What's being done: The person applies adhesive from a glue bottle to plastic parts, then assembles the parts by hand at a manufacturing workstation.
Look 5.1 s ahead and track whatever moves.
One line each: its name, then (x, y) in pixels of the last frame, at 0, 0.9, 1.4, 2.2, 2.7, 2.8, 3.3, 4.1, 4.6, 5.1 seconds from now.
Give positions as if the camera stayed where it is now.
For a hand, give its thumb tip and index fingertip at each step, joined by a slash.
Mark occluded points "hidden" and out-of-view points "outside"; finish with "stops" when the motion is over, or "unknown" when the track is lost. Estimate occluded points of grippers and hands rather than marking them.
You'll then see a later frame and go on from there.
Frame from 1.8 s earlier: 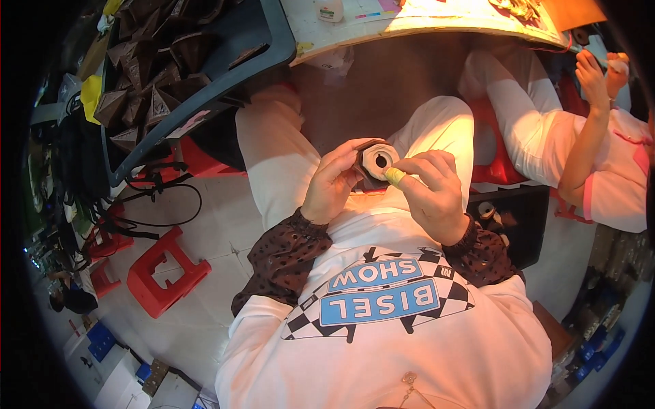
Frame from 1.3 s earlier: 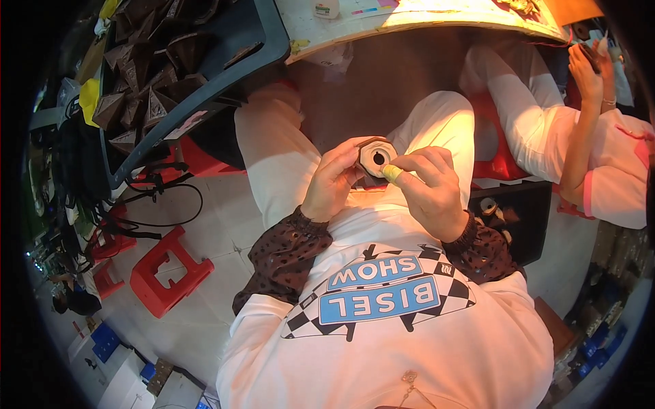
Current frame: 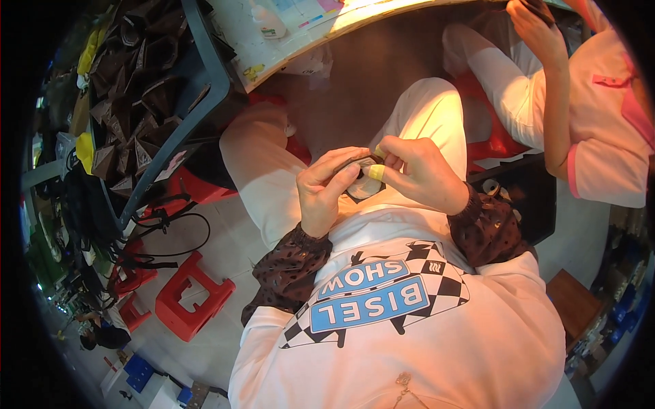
brown faceted plastic cone: (360, 178) (351, 180) (348, 171) (336, 165) (335, 164) (336, 167) (339, 162) (340, 170) (344, 167) (352, 170)
beige plastic ring insert: (363, 180) (355, 182) (348, 172) (335, 166) (335, 163) (334, 166) (339, 161) (341, 170) (342, 167) (350, 171)
left hand: (354, 168)/(361, 151) (354, 170)/(356, 155) (350, 159)/(350, 149) (334, 153)/(335, 147) (318, 152)/(335, 148) (310, 154)/(335, 148) (297, 152)/(339, 140) (341, 156)/(344, 147) (304, 148)/(340, 138) (314, 156)/(350, 152)
right hand: (379, 170)/(384, 161) (365, 181)/(378, 177) (353, 175)/(356, 173) (332, 169)/(344, 174) (331, 158)/(344, 171) (333, 156)/(345, 172) (347, 157)/(346, 170) (350, 168)/(362, 171) (345, 175)/(355, 171) (347, 161)/(352, 169)

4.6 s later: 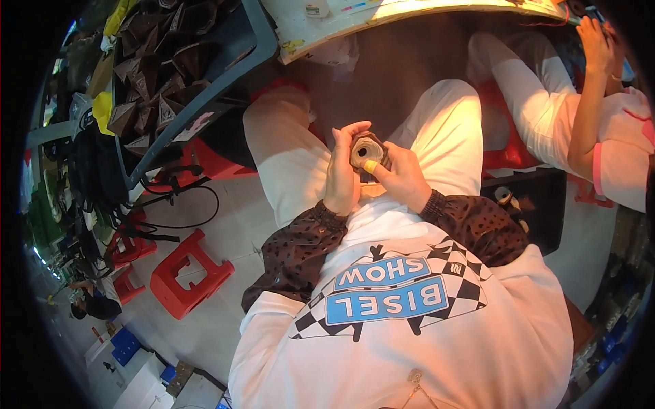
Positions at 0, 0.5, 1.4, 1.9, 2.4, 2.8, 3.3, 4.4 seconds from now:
brown faceted plastic cone: (367, 154) (374, 158) (154, 27) hidden hidden hidden hidden hidden
brown faceted plastic cone: hidden hidden hidden hidden (175, 22) (108, 68) (181, 92) (374, 124)
white glue bottle: (316, 8) (316, 8) (316, 8) (316, 8) (316, 8) (319, 6) (370, 4) (411, 104)
left hand: (331, 130)/(366, 125) (340, 139)/(375, 140) (150, 30)/(154, 16) outside (170, 36)/outside (96, 73)/(107, 60) (139, 118)/(171, 68) (344, 129)/(363, 104)
right hand: (367, 163)/(376, 160) (370, 149)/(373, 159) (480, 138)/(475, 141) (357, 75)/(360, 75) (356, 42)/(363, 24) (314, 24)/outside (359, 15)/(367, 9) (409, 106)/(399, 93)

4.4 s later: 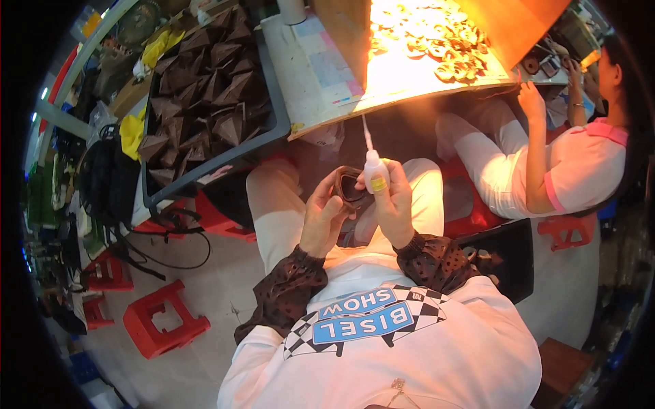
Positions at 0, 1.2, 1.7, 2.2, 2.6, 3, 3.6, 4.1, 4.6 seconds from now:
brown faceted plastic cone: (351, 189) (330, 205) (328, 212) (331, 213) (331, 213) (333, 212) (333, 211) stops
white glue bottle: (376, 172) (373, 190) (363, 199) (361, 199) (359, 198) (360, 197) (364, 193) stops
left hand: (329, 191)/(344, 175) (298, 192)/(328, 185) (293, 192)/(334, 192) (296, 193)/(336, 194) (297, 193)/(336, 195) (296, 194)/(337, 194) (298, 194)/(338, 195) (302, 196)/(335, 197) (301, 196)/(333, 197)
right hand: (375, 175)/(369, 166) (387, 189)/(384, 179) (371, 196)/(374, 197) (369, 196)/(373, 197) (367, 196)/(372, 197) (368, 194)/(373, 197) (371, 191)/(376, 194) stops

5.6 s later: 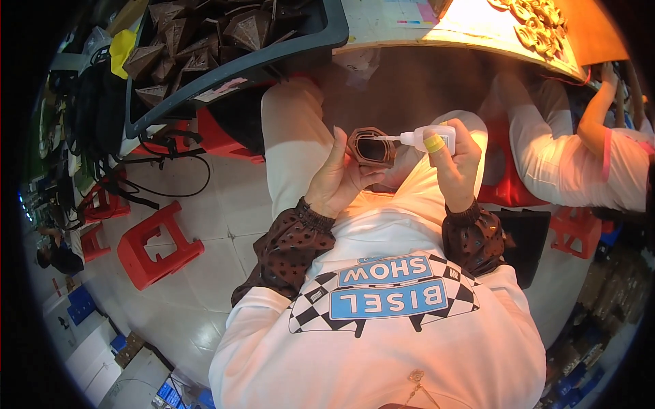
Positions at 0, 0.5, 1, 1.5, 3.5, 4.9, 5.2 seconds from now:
brown faceted plastic cone: (372, 148) (372, 148) (372, 148) (370, 146) (366, 139) (345, 130) (346, 131)
white glue bottle: (430, 139) (431, 138) (432, 137) (436, 135) stops
left hand: (331, 129)/(372, 135) (332, 130)/(372, 136) (335, 131)/(371, 135) (335, 130)/(368, 134) (346, 138)/(355, 119) (348, 164)/(339, 113) (348, 163)/(340, 113)
right hand: (425, 137)/(429, 139) (425, 135)/(430, 138) (428, 134)/(429, 135) (436, 129)/(431, 136) (452, 125)/(438, 133) (436, 128)/(439, 133) (431, 129)/(435, 134)

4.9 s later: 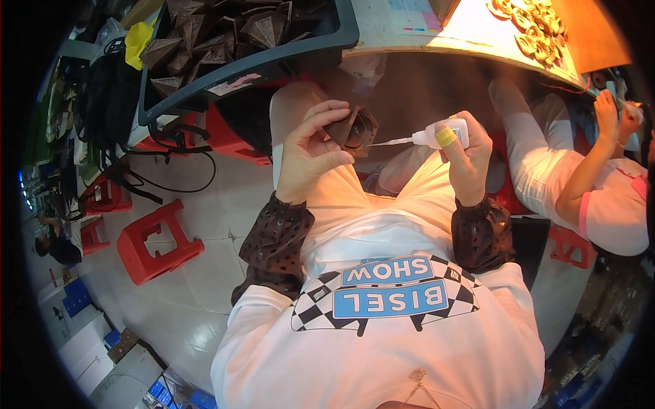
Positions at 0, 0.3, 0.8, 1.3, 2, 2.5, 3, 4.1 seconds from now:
brown faceted plastic cone: (351, 129) (352, 129) (352, 129) (352, 129) (349, 110) (373, 123) (370, 119) (365, 129)
white glue bottle: (443, 135) (440, 135) (444, 130) (445, 129) (471, 120) (495, 75) (471, 24) (466, 15)
left hand: (353, 161)/(346, 113) (353, 160)/(347, 112) (353, 161)/(346, 112) (353, 158)/(346, 110) (353, 147)/(337, 85) (329, 121)/(375, 104) (329, 111)/(378, 107) (332, 114)/(370, 116)
right hand: (438, 129)/(440, 134) (433, 130)/(436, 134) (436, 125)/(440, 131) (438, 122)/(441, 127) (484, 120)/(467, 105) (490, 75)/(490, 64) (464, 23)/(469, 22) (453, 19)/(465, 24)

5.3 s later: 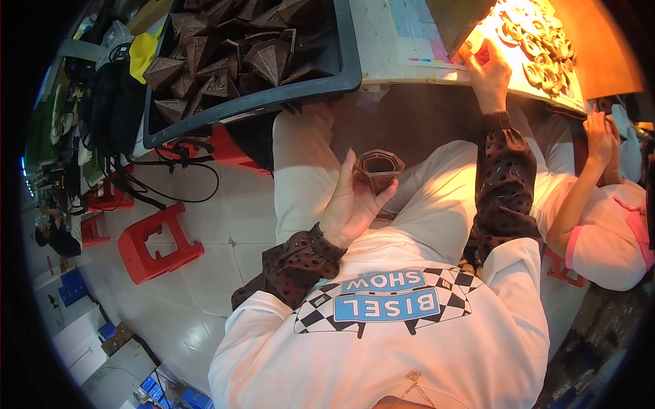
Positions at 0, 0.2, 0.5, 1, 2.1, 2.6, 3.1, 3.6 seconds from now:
brown faceted plastic cone: (378, 170) (375, 172) (374, 174) (370, 175) (362, 158) (366, 162) (371, 164) (386, 173)
white glue bottle: (476, 43) (476, 44) (476, 43) (475, 43) (463, 50) stops
left hand: (348, 152)/(380, 160) (346, 154)/(373, 162) (346, 156)/(369, 163) (344, 159)/(365, 161) (334, 148)/(357, 141) (338, 150)/(365, 145) (342, 151)/(367, 147) (358, 156)/(384, 158)
right hand: (462, 48)/(477, 54) (461, 48)/(476, 53) (461, 47)/(475, 50) (460, 47)/(475, 52) (512, 54)/(520, 48) (513, 23)/(518, 25) (503, 67)/(503, 63) (506, 57)/(510, 51)

